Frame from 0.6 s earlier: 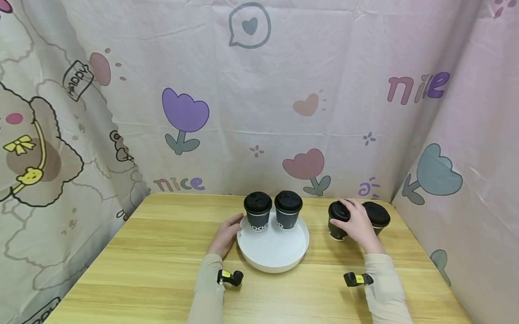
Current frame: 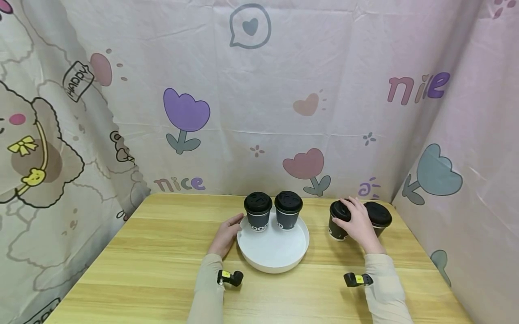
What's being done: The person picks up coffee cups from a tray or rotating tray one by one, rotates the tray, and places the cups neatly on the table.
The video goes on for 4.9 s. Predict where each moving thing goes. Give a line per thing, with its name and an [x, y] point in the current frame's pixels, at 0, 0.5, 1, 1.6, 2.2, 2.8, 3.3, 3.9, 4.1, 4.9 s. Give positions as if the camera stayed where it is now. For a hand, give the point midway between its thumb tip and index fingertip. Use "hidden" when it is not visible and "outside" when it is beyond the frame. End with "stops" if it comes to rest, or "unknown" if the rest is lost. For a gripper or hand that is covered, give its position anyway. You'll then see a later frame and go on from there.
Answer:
left hand: [236, 223] [236, 224] [236, 223] [236, 223] [236, 223] [219, 204] [240, 204] [286, 256] [293, 272] [285, 272]
right hand: [335, 210] [334, 202] [323, 197] [301, 217] [300, 226] stops

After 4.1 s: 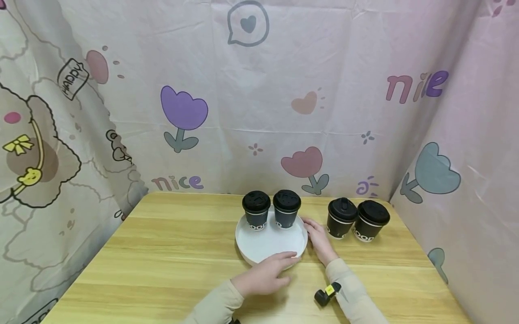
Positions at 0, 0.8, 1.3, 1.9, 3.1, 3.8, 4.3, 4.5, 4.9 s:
black lidded coffee cup: [286, 209] [290, 212] [295, 220] [296, 228] [292, 236] stops
black lidded coffee cup: [256, 210] [261, 207] [270, 206] [279, 205] [287, 206] stops
left hand: [292, 271] [284, 271] [266, 266] [250, 256] [240, 240] [240, 212] [236, 215] [235, 220] [236, 223]

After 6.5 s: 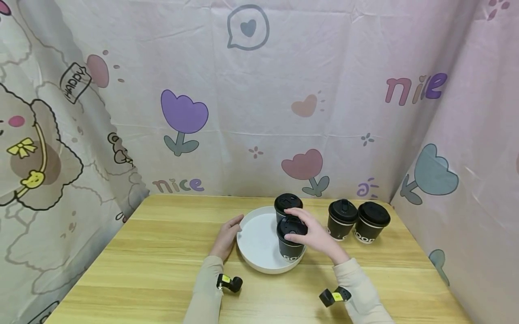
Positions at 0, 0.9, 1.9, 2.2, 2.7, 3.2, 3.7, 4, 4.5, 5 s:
black lidded coffee cup: [291, 238] [291, 239] [324, 237] [341, 244] [364, 247] [373, 247] [379, 248] stops
right hand: [280, 225] [278, 233] [314, 230] [331, 236] [354, 237] [364, 234] [372, 234] [373, 235] [372, 235] [370, 220]

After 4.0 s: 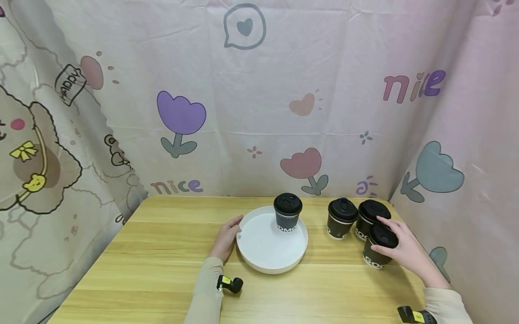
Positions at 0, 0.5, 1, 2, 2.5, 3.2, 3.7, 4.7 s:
left hand: [236, 225] [236, 225] [236, 225] [236, 224] [236, 225] [236, 225] [233, 221] [270, 231]
right hand: [372, 233] [372, 233] [370, 218] [311, 209] [302, 218] [299, 225] stops

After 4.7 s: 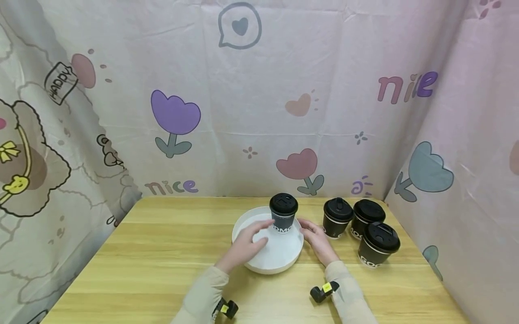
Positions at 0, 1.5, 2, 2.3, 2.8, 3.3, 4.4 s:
black lidded coffee cup: [283, 212] [290, 221] [291, 229] [290, 233] stops
left hand: [266, 231] [266, 270] [251, 264] [244, 260] [240, 253] [238, 236] [230, 224]

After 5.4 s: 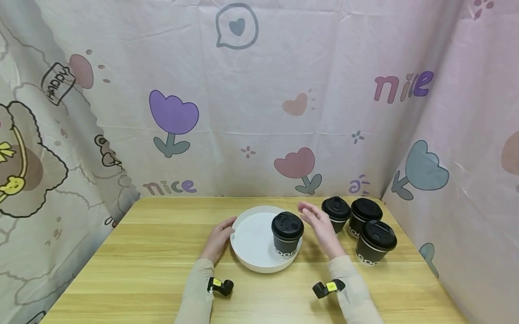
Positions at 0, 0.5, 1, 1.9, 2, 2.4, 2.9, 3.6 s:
black lidded coffee cup: [286, 234] [286, 234] [285, 234] [308, 225] [312, 226] [326, 231] [330, 242] [335, 243]
right hand: [297, 208] [278, 220] [275, 227] [299, 216] [303, 216] [317, 221] [320, 233] [328, 233]

